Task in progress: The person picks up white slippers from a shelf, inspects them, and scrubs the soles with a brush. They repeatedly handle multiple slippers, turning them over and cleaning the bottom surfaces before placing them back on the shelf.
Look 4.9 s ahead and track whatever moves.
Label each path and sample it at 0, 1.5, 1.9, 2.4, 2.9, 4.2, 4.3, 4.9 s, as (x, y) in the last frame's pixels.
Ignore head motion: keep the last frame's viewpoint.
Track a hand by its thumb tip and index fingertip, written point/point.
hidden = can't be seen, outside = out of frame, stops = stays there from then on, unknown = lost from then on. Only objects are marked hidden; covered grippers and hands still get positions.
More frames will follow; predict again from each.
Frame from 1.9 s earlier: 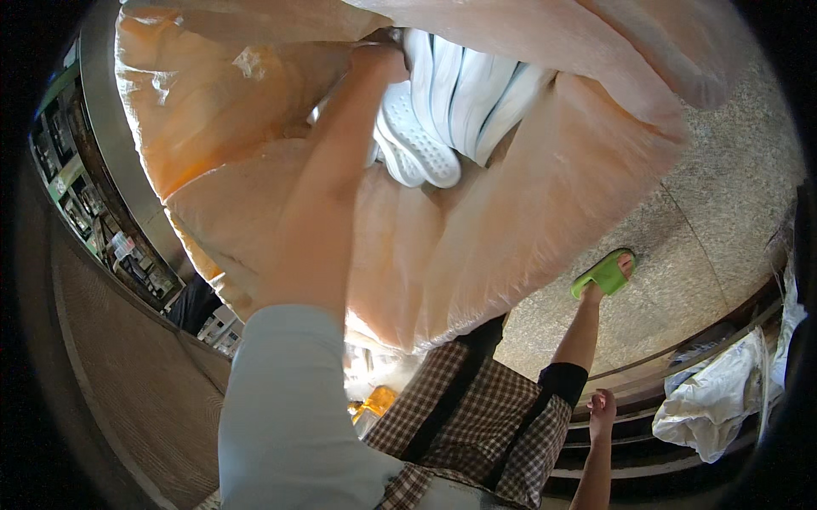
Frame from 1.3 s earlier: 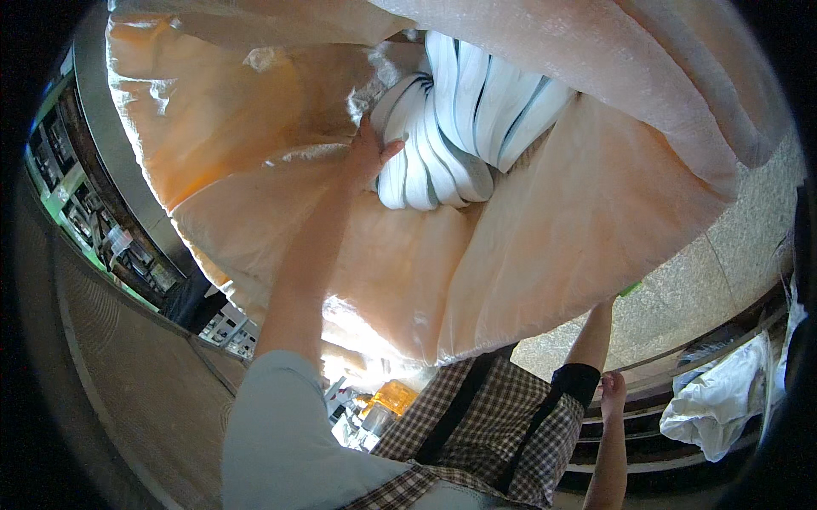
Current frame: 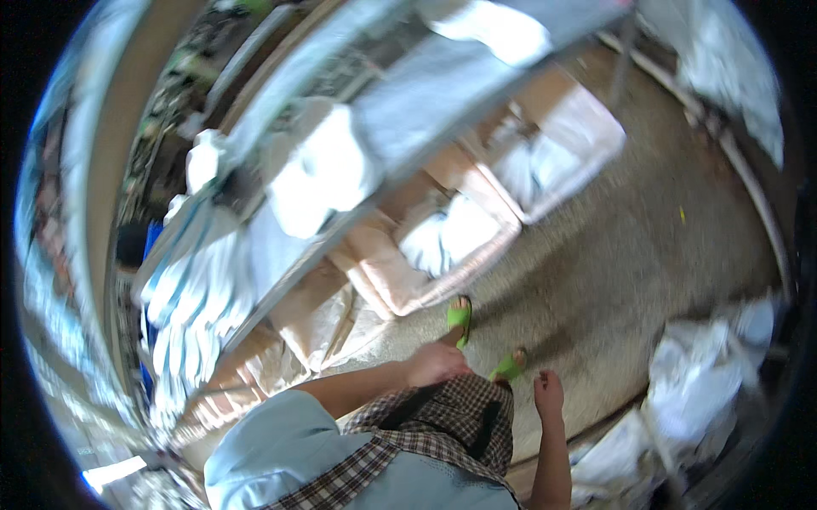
stack of white and blue soles: hidden (192, 290) (177, 313) (181, 332) (195, 283) (181, 285) stops
pair of white and blue soles: hidden hidden hidden hidden hidden (237, 179) (220, 196) (286, 462)
left hand: (460, 371)/(467, 363) (158, 285)/(150, 252) (155, 347)/(137, 309) (163, 372)/(139, 338) (156, 298)/(157, 257) (185, 412)/(176, 389) (195, 416)/(177, 390) (283, 421)/(315, 422)
right hand: (537, 378)/(541, 373) (233, 265)/(238, 265) (236, 303)/(239, 290) (240, 315)/(250, 299) (240, 261)/(253, 263) (240, 196)/(255, 151) (239, 252)/(254, 192) outside/(275, 490)

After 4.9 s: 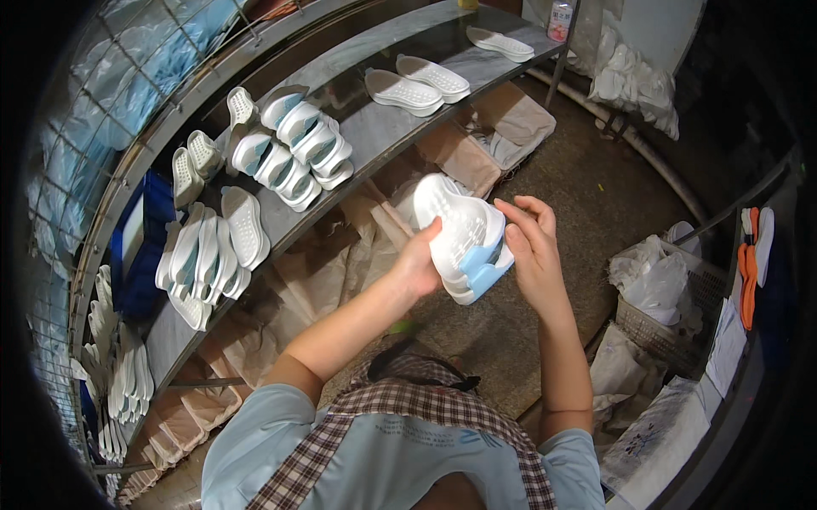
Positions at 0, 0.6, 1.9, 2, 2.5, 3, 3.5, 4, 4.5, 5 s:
pair of white and blue soles: (462, 238) (434, 247) (430, 241) (437, 243) (445, 244) (445, 238) (449, 237) (442, 234) (433, 230) (454, 245)
left hand: (439, 214)/(462, 217) (414, 221)/(449, 223) (430, 221)/(453, 197) (427, 225)/(447, 200) (437, 239)/(443, 197) (444, 248)/(448, 202) (433, 233)/(447, 205) (427, 229)/(418, 180) (424, 246)/(397, 183) (428, 232)/(439, 205)
right hand: (512, 227)/(502, 206) (492, 229)/(486, 200) (441, 307)/(464, 255) (426, 317)/(464, 255) (431, 314)/(470, 253) (437, 311)/(478, 254) (496, 262)/(486, 241) (489, 266)/(481, 245) (472, 302)/(478, 263) (503, 245)/(477, 233)

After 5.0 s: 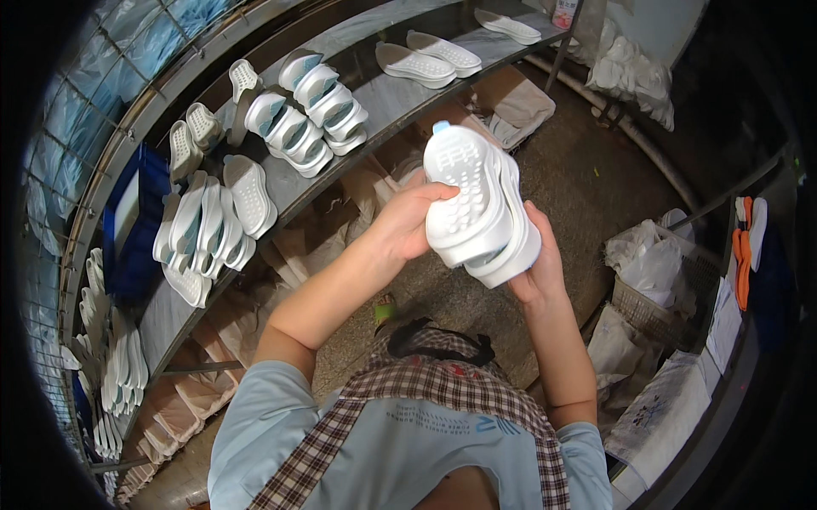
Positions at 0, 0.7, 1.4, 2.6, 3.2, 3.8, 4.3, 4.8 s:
pair of white and blue soles: (479, 204) (475, 206) (405, 185) (409, 210) (404, 208) (298, 213) (291, 213) (423, 203)
left hand: (456, 189)/(463, 165) (453, 186)/(461, 175) (389, 191)/(431, 197) (412, 200)/(463, 204) (409, 199)/(458, 211) (280, 198)/(331, 149) (277, 197)/(319, 156) (420, 199)/(401, 174)
right hand: (528, 204)/(500, 194) (523, 198)/(490, 190) (579, 242)/(549, 209) (435, 296)/(425, 244) (404, 317)/(420, 243) (466, 211)/(445, 206) (430, 208)/(420, 194) (448, 218)/(452, 205)

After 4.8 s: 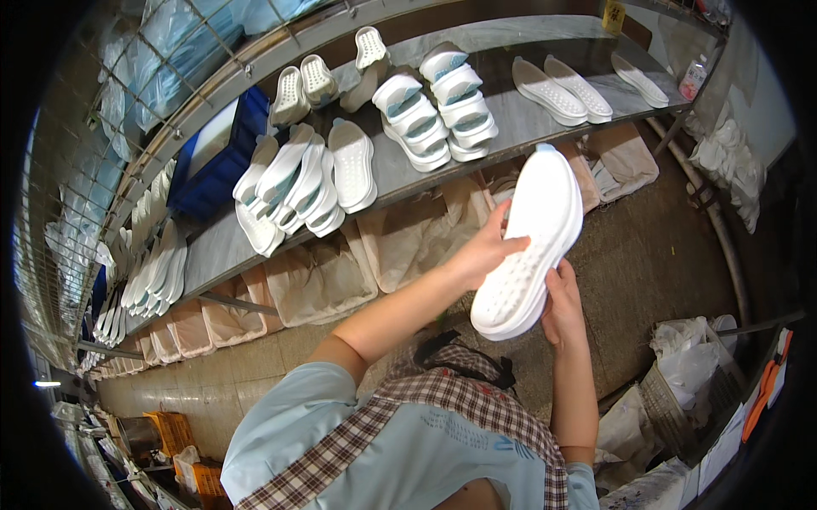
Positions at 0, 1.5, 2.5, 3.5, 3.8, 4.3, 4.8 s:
stack of white and blue soles: (457, 92) (465, 91) (465, 81) (518, 238) (525, 261) (494, 250) (549, 273)
pair of white and blue soles: (530, 242) (518, 114) (528, 117) stops
left hand: (529, 237)/(515, 203) (452, 105)/(448, 46) (452, 98)/(454, 34) (538, 248)/(572, 248) (511, 253)/(559, 249) (498, 239)/(544, 240) (548, 260)/(557, 272)
right hand: (548, 266)/(550, 250) (535, 100)/(533, 100) (498, 101)/(471, 96) (492, 351)/(546, 283) (548, 365)/(581, 294) (633, 358)/(617, 315) (582, 328)/(579, 290)

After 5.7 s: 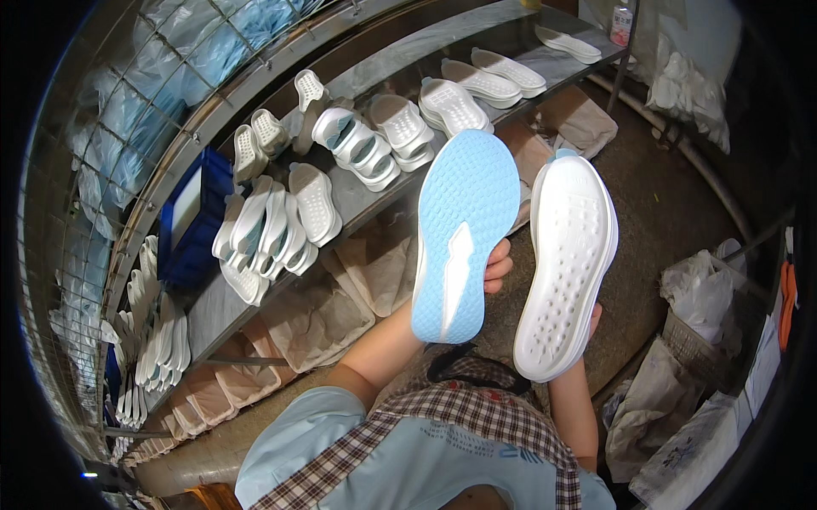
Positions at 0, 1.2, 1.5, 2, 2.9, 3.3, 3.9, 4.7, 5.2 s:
stack of white and blue soles: (511, 249) (515, 269) (533, 271) (513, 268) (521, 383) (510, 383) (414, 264) (446, 253) (446, 253)
pair of white and blue soles: (453, 108) (453, 108) (453, 108) (502, 187) (487, 362) (479, 380) (386, 251) (430, 243) (432, 241)
left hand: (465, 226)/(494, 242) (515, 246)/(506, 230) (449, 140)/(445, 167) (453, 220)/(475, 222) (445, 346)/(463, 321) (432, 373)/(448, 344) (364, 288)/(365, 280) (423, 265)/(412, 247) (424, 249)/(411, 237)
right hand: (593, 306)/(559, 270) (547, 278)/(537, 259) (557, 272)/(536, 264) (543, 263)/(531, 256) (504, 331)/(490, 338) (505, 349)/(490, 363) (446, 244)/(441, 252) (443, 328)/(448, 323) (456, 333)/(460, 327)

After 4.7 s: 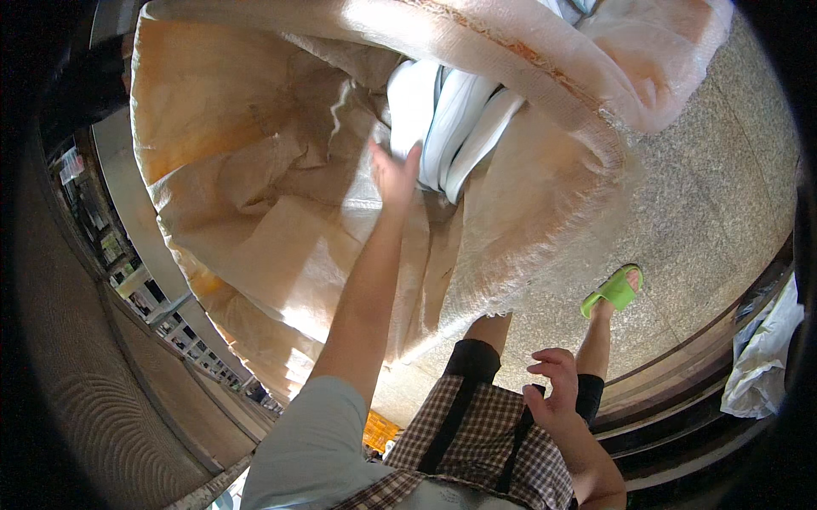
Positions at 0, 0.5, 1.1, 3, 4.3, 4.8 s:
left hand: (434, 156)/(391, 130) (415, 134)/(376, 118) unknown
right hand: (520, 387)/(530, 370) (550, 398)/(560, 384) unknown

